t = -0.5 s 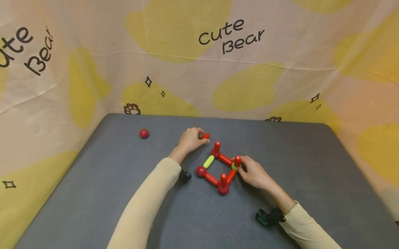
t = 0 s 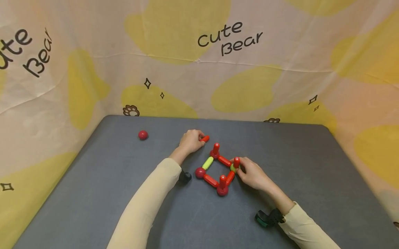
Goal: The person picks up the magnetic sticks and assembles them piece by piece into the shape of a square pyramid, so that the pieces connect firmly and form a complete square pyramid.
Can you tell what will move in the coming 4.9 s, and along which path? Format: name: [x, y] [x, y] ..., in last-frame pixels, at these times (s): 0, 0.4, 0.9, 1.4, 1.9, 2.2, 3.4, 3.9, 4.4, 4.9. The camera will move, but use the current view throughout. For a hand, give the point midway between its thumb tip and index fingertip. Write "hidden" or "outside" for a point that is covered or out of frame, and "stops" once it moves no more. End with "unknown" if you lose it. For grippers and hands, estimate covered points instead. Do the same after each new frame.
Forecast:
red magnetic stick: [204, 140] [205, 139] [205, 140] [204, 155] [203, 166] [203, 166] [203, 172] stops
left hand: [202, 139] [202, 138] [203, 142] [202, 157] [202, 167] [202, 168] [199, 179] [199, 180] [198, 178] [202, 174]
right hand: [232, 166] [232, 166] [232, 167] [232, 166] [232, 166] [232, 166] [228, 159] [224, 156] [227, 154] [228, 170]

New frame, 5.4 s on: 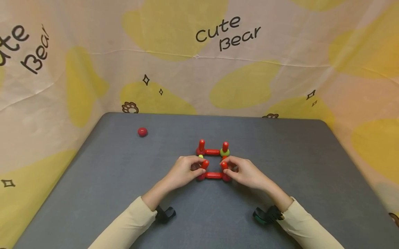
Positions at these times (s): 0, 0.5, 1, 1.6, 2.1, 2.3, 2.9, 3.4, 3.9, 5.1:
left hand: [204, 168] [206, 166] [206, 165] [206, 165] [205, 165] [204, 163] [197, 143] [203, 147] [206, 152] [206, 154]
right hand: [220, 170] [217, 167] [217, 166] [216, 166] [218, 166] [221, 162] [225, 147] [221, 148] [218, 153] [216, 155]

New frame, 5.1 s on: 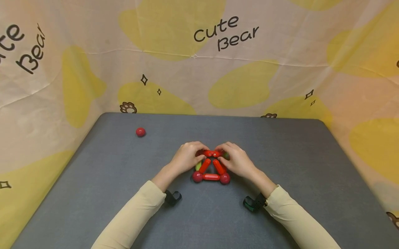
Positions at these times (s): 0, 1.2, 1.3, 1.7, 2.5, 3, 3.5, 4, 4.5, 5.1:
red magnetic ball: [140, 132] [140, 132] [140, 132] [140, 132] [140, 132] [141, 132] [149, 132] [169, 134] [191, 144] [210, 154]
left hand: [205, 154] [205, 154] [203, 153] [184, 141] [139, 125] [139, 129] [148, 130] [168, 133] [191, 144] [210, 154]

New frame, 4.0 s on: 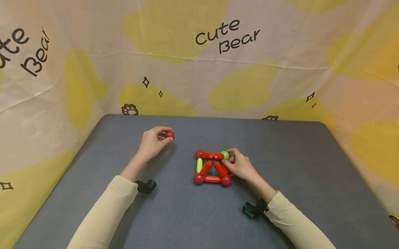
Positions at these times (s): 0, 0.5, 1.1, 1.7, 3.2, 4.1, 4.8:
red magnetic ball: [170, 136] [192, 145] [212, 155] stops
left hand: [169, 135] [192, 146] [211, 156] [213, 158] [213, 158] [193, 161] [196, 166]
right hand: [222, 158] [222, 158] [222, 158] [222, 158] [216, 167] [225, 160] [225, 161]

